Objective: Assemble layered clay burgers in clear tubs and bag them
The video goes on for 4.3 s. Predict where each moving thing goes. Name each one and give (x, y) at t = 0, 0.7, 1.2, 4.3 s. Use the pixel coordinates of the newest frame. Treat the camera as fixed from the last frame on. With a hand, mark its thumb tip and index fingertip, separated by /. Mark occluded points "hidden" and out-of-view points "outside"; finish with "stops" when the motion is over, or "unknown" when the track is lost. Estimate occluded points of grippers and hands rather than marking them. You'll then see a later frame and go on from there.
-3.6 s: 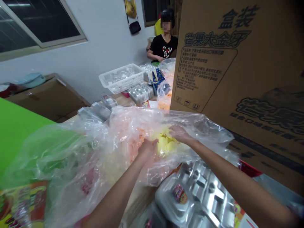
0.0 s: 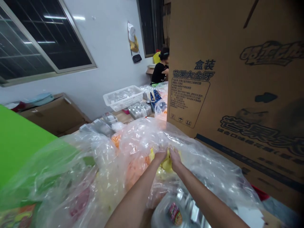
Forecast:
large clear plastic bag: (185, 158) (186, 157) (187, 156) (187, 152)

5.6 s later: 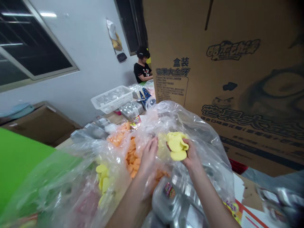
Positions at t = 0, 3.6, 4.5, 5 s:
large clear plastic bag: (183, 136) hidden (174, 137) (161, 148)
handful of yellow clay slices: hidden hidden (169, 149) (108, 197)

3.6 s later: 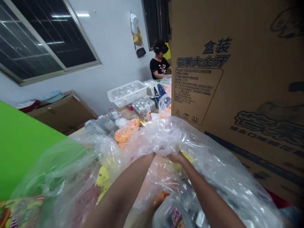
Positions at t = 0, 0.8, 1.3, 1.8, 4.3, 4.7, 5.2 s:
large clear plastic bag: hidden (189, 145) (172, 160) (172, 160) (192, 144) (195, 145) (199, 155)
handful of yellow clay slices: hidden (181, 160) (93, 220) (73, 194) hidden hidden hidden
handful of yellow clay slices: hidden hidden hidden hidden (178, 152) (175, 153) (181, 163)

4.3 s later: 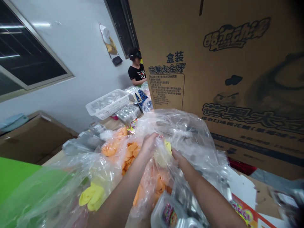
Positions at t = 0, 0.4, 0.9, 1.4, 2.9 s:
large clear plastic bag: (176, 139) (178, 140) (183, 147) (173, 144) (176, 144)
handful of yellow clay slices: (166, 150) (165, 151) (171, 159) (173, 155) hidden
left hand: (159, 131)/(163, 136) (149, 146)/(150, 147) (161, 158)/(162, 153) (146, 154)/(148, 156) (187, 176)/(191, 176)
right hand: (161, 145)/(157, 147) (166, 147)/(162, 150) (163, 152)/(160, 156) (172, 151)/(169, 155) (212, 170)/(217, 160)

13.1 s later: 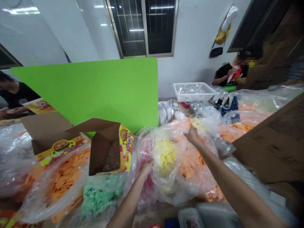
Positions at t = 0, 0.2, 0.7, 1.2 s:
left hand: (156, 157)/(156, 158) (151, 155)/(150, 154) (136, 171)/(139, 175) (126, 195)/(128, 198)
right hand: (184, 127)/(186, 122) (175, 138)/(174, 131) (164, 157)/(164, 150) (163, 160)/(164, 154)

